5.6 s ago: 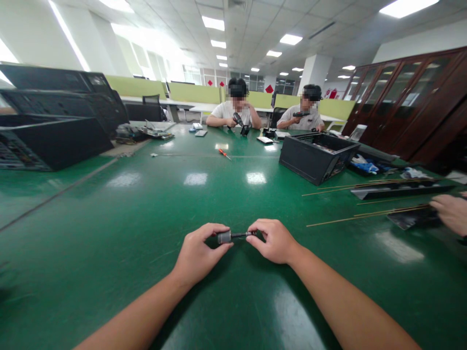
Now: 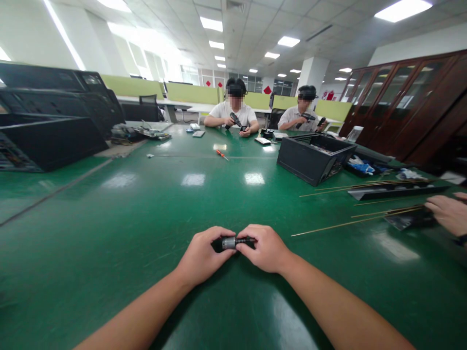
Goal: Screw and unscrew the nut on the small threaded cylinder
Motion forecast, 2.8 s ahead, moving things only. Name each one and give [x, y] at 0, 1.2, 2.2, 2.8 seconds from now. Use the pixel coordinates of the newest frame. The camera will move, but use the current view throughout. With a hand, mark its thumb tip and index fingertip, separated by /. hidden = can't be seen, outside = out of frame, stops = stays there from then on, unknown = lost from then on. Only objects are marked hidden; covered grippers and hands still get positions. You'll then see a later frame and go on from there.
left hand: [234, 248]/[236, 238] [233, 247]/[233, 236] [229, 243]/[230, 233] [227, 240]/[228, 230]
right hand: [238, 248]/[235, 244] [240, 246]/[238, 243] [244, 240]/[242, 238] [245, 237]/[243, 236]

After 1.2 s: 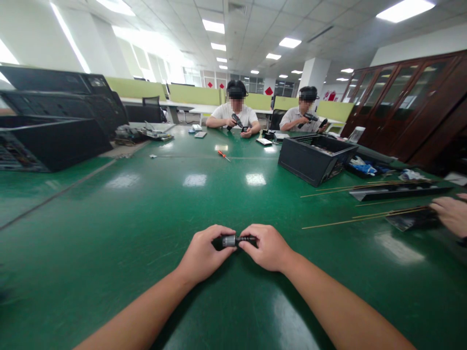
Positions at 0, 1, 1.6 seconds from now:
right hand: [241, 245]/[239, 242] [246, 239]/[244, 238] [247, 237]/[245, 236]

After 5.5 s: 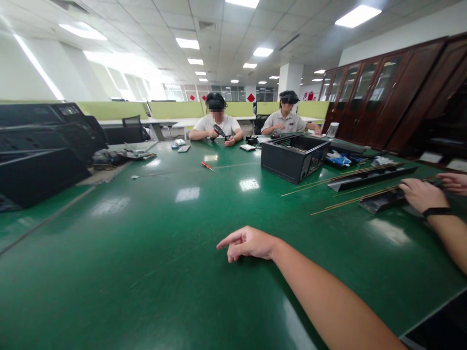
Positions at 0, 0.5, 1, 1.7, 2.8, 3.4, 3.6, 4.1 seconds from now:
small black and silver threaded cylinder with nut: hidden hidden [164, 256] [217, 246] stops
right hand: [226, 257]/[216, 250] [226, 258]/[217, 250] [232, 245]/[229, 227] [230, 253]/[224, 241] [227, 251]/[224, 248] stops

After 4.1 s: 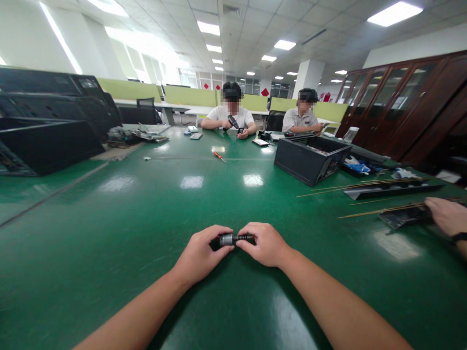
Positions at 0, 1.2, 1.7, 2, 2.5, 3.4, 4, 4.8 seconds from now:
small black and silver threaded cylinder with nut: [230, 239] [230, 237] [230, 237] [229, 236] [230, 234] [228, 233] [228, 233] [185, 223]
left hand: [231, 245]/[232, 235] [230, 243]/[231, 233] [230, 242]/[230, 232] [229, 241]/[229, 231] [229, 241]/[228, 229] [228, 240]/[227, 228] [228, 239]/[227, 228] [192, 230]/[187, 217]
right hand: [238, 244]/[238, 240] [240, 242]/[239, 238] [241, 240]/[240, 237] [242, 239]/[240, 236] [243, 237]/[242, 234] [245, 236]/[245, 233] unknown

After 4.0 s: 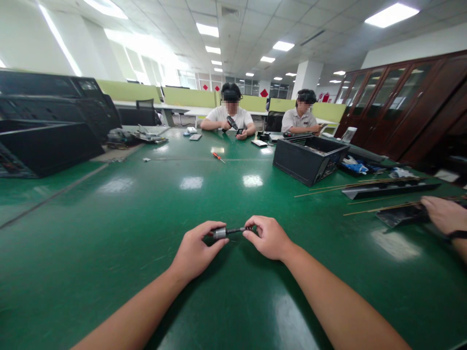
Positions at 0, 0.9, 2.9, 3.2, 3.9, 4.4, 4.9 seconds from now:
small black and silver threaded cylinder with nut: [227, 232] [184, 223] hidden hidden [176, 244] [231, 234] [232, 236]
left hand: [226, 239]/[226, 227] [191, 230]/[187, 218] unknown

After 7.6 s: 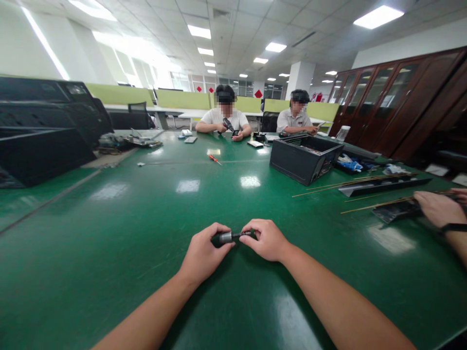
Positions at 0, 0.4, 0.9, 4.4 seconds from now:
right hand: [241, 239]/[242, 237] [243, 238]/[244, 236] [245, 236]/[245, 234] [234, 260]/[225, 256]

